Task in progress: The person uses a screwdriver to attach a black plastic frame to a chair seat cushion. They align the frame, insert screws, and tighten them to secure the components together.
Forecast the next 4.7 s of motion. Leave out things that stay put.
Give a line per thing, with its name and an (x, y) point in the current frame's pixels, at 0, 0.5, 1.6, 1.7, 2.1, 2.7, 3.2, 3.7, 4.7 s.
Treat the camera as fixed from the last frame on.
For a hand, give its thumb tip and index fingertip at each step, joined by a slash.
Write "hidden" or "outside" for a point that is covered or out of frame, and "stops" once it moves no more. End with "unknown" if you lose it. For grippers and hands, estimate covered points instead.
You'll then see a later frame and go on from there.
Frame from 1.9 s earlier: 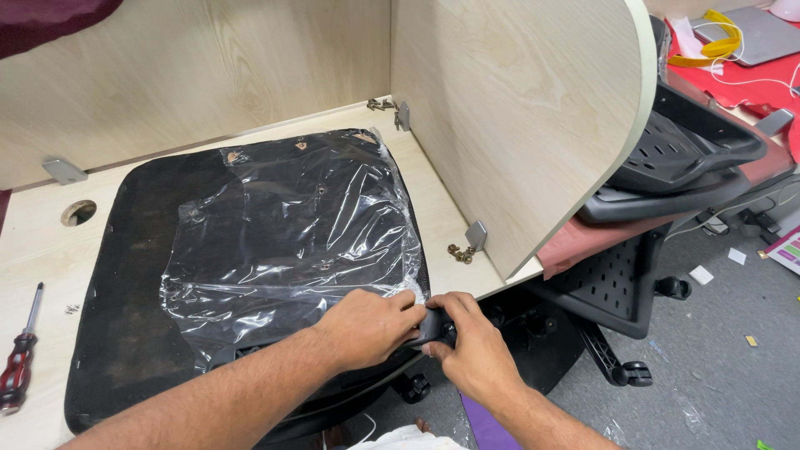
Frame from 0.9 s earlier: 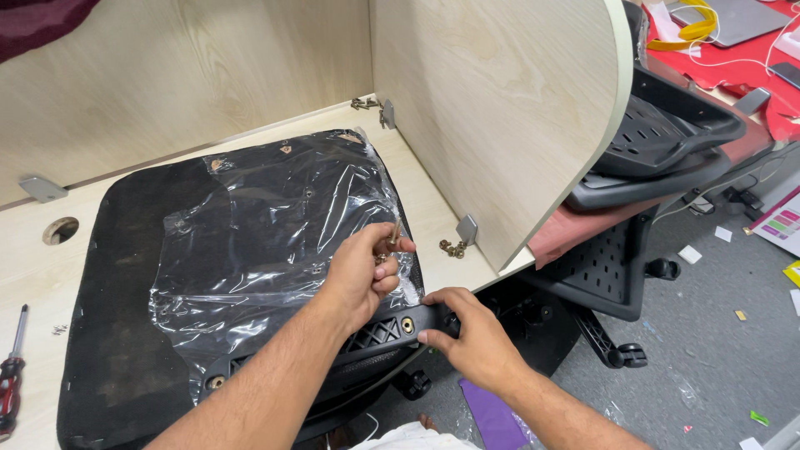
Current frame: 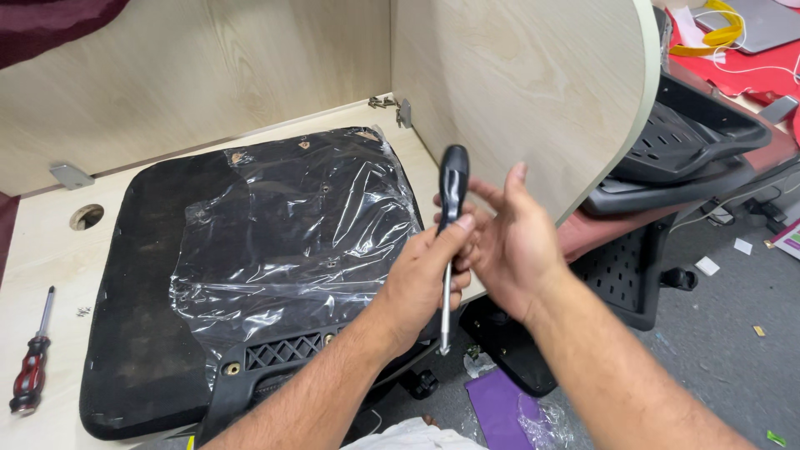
black plastic armrest frame: (322, 344) (322, 344) (322, 344) (322, 344) (322, 344) (322, 344) (322, 344) (322, 344) (345, 342)
black-handled screwdriver: (450, 225) (493, 249) (405, 230) (401, 228) (401, 228) (400, 243) (378, 259) (467, 299) (471, 310)
left hand: (467, 222)/(469, 259) (524, 262)/(509, 278) (422, 237)/(424, 244) (417, 235)/(419, 242) (417, 235)/(419, 242) (419, 245)/(419, 253) (398, 259)/(397, 268) (478, 318)/(468, 315) (269, 415)/(226, 386)
right hand: (504, 161)/(439, 178) (482, 234)/(447, 223) (519, 211)/(518, 199) (517, 219)/(516, 204) (531, 218)/(530, 209) (530, 247)/(529, 238) (545, 230)/(552, 220) (504, 311)/(489, 300) (445, 350)/(449, 303)

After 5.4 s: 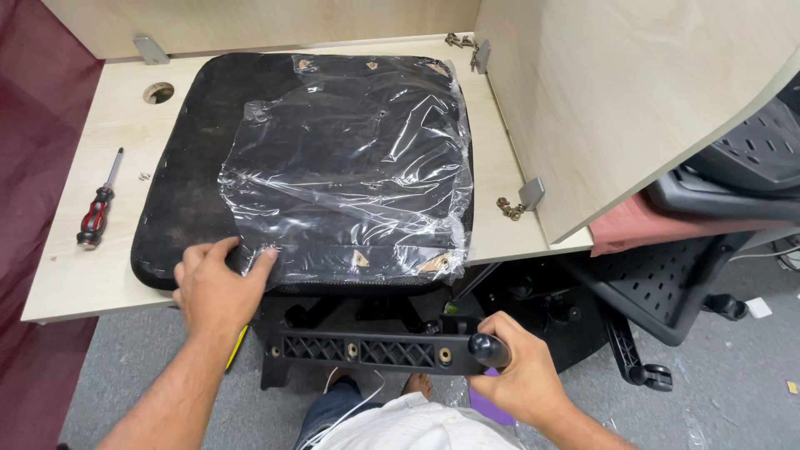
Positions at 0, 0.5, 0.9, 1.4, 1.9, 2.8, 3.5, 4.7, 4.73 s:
black plastic armrest frame: (352, 351) (361, 367) (414, 371) (412, 361) (382, 394) (204, 218) (248, 221) (246, 210) (246, 210)
black-handled screwdriver: (489, 352) (482, 375) (483, 375) (493, 375) (464, 410) (509, 246) (366, 259) (455, 134) (454, 131)
clear plastic wrap: (352, 172) (397, 158) (470, 154) (495, 235) (504, 239) (504, 239) (504, 239) (454, 282) (453, 283)
left hand: (269, 256)/(239, 243) (379, 211)/(375, 206) (535, 213)/(535, 204) (487, 248)/(468, 216) (462, 317)/(465, 284) (69, 277)/(46, 186) (165, 217)/(136, 179) (406, 207)/(407, 151) (407, 207)/(408, 149)
right hand: (469, 372)/(483, 342) (475, 399)/(483, 363) (475, 393)/(487, 359) (489, 395)/(496, 356) (466, 434)/(476, 390) (441, 296)/(473, 281) (378, 269)/(365, 237) (439, 134)/(452, 138) (436, 133)/(456, 124)

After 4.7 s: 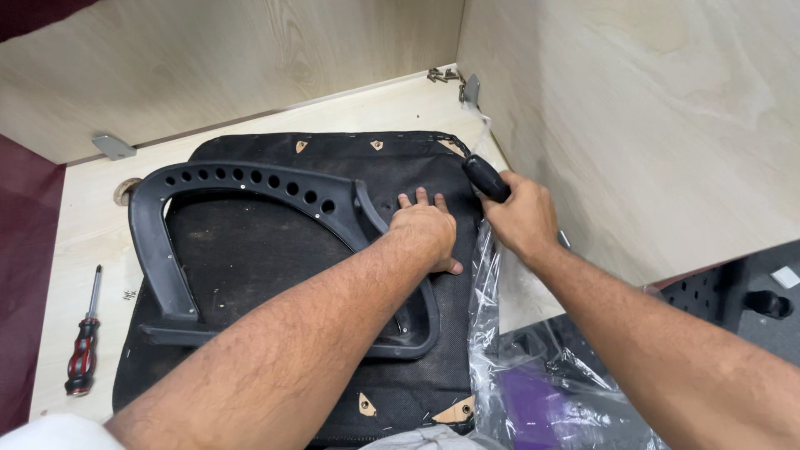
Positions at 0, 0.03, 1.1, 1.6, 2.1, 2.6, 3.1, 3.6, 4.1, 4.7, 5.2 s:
black-handled screwdriver: (495, 188) (493, 185) (513, 270) (507, 273) (516, 305) outside (556, 407) (528, 416) outside outside (585, 385)
clear plastic wrap: (525, 350) (525, 352) (531, 365) (511, 363) (501, 377) (501, 421) outside outside outside outside outside
black seat cushion: (312, 275) (312, 275) (312, 275) (312, 275) (312, 275) (326, 270) (345, 305) (333, 317) (333, 311) (334, 299) (316, 314)
left hand: (456, 277)/(440, 208) (457, 278)/(440, 207) (460, 277)/(438, 200) (462, 271)/(438, 192) (459, 268)/(439, 196) (469, 250)/(445, 172) (466, 416)/(498, 314) (448, 432)/(485, 315) (453, 426)/(486, 309) (461, 417)/(496, 312) (288, 366)/(235, 317)
right hand: (478, 193)/(490, 189) (475, 191)/(492, 174) (502, 290)/(506, 297) (482, 297)/(508, 272) (509, 334)/(519, 323) outside/(539, 431) (503, 423)/(540, 364) (513, 439)/outside outside outside (541, 381)/(555, 388)

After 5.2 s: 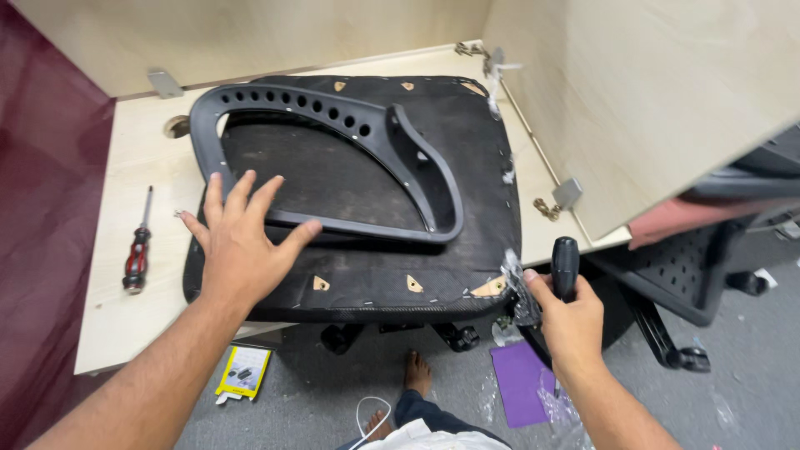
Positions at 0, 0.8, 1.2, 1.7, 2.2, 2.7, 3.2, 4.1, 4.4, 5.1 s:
black plastic armrest frame: (331, 226) (320, 227) (324, 228) (322, 228) (324, 227) (321, 227) (322, 226) (323, 213) stops
black-handled screwdriver: (565, 278) (523, 139) (498, 189) (495, 199) (492, 199) (481, 191) (472, 192) (476, 184) (460, 181) (437, 180)
left hand: (313, 234)/(274, 186) (407, 227)/(394, 200) (433, 258)/(412, 229) (433, 258)/(411, 230) (433, 259)/(410, 231) (433, 260)/(409, 231) (434, 259)/(410, 231) (466, 226)/(469, 187) (455, 213)/(445, 194) (441, 209)/(441, 181)
right hand: (528, 273)/(539, 285) (502, 129)/(503, 122) (487, 194)/(520, 153) (491, 202)/(520, 170) (488, 202)/(516, 173) (470, 200)/(492, 164) (463, 197)/(473, 179) (473, 168)/(473, 167) (443, 191)/(459, 167) (438, 188)/(448, 146)

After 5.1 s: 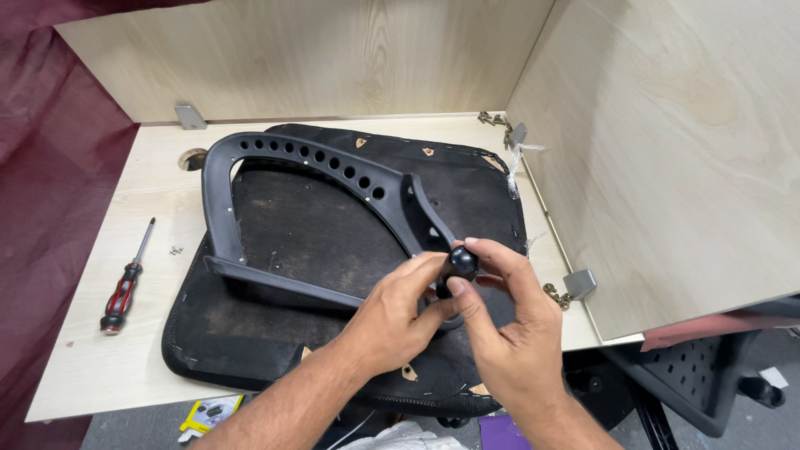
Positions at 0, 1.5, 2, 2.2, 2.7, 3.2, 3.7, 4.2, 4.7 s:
black-handled screwdriver: (455, 273) (482, 259) (491, 265) (493, 270) (503, 265) (521, 253) (526, 257) (507, 247) (482, 236)
small silver screw: hidden (429, 299) (430, 299) (430, 297) (433, 291) (426, 276) (327, 272) (239, 269) (158, 267)
left hand: (456, 299)/(459, 271) (476, 290)/(490, 264) (469, 281)/(472, 259) (476, 296)/(488, 273) (409, 279)/(430, 268) (420, 285)/(421, 282) (340, 242)/(339, 242) (179, 225)/(178, 220) (157, 274)/(145, 264)
right hand: (457, 285)/(471, 245) (498, 255)/(494, 222) (487, 259)/(481, 234) (490, 262)/(492, 217) (518, 258)/(529, 236) (559, 241)/(564, 226) (572, 249)/(579, 232) (548, 236)/(554, 219) (521, 226)/(531, 208)

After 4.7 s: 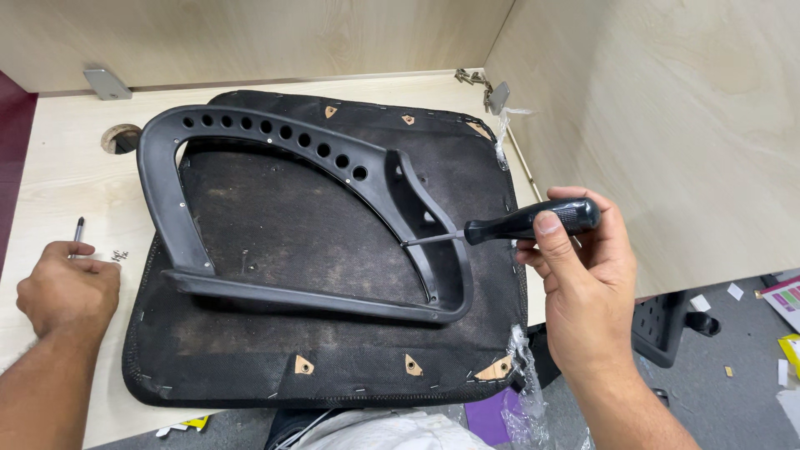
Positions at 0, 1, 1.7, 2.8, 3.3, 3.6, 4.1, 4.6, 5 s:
black-handled screwdriver: (500, 229) (493, 224) (468, 212) (445, 219) (437, 228) (439, 216) (419, 216) (418, 204) (423, 201)
left hand: (103, 272)/(86, 262) (397, 249)/(387, 230) (395, 237)/(389, 242) (395, 236)/(387, 240) (389, 204)/(393, 189) (422, 242)/(434, 215) (421, 242)/(430, 214) (430, 239)/(431, 208) (433, 237)/(432, 205)
right hand: (547, 219)/(554, 196) (499, 218)/(515, 191) (467, 207)/(479, 180) (471, 198)/(475, 192) (453, 178)/(447, 216) (444, 154)/(433, 184) (419, 174)/(381, 174) (415, 186)/(397, 162) (419, 185)/(409, 161)

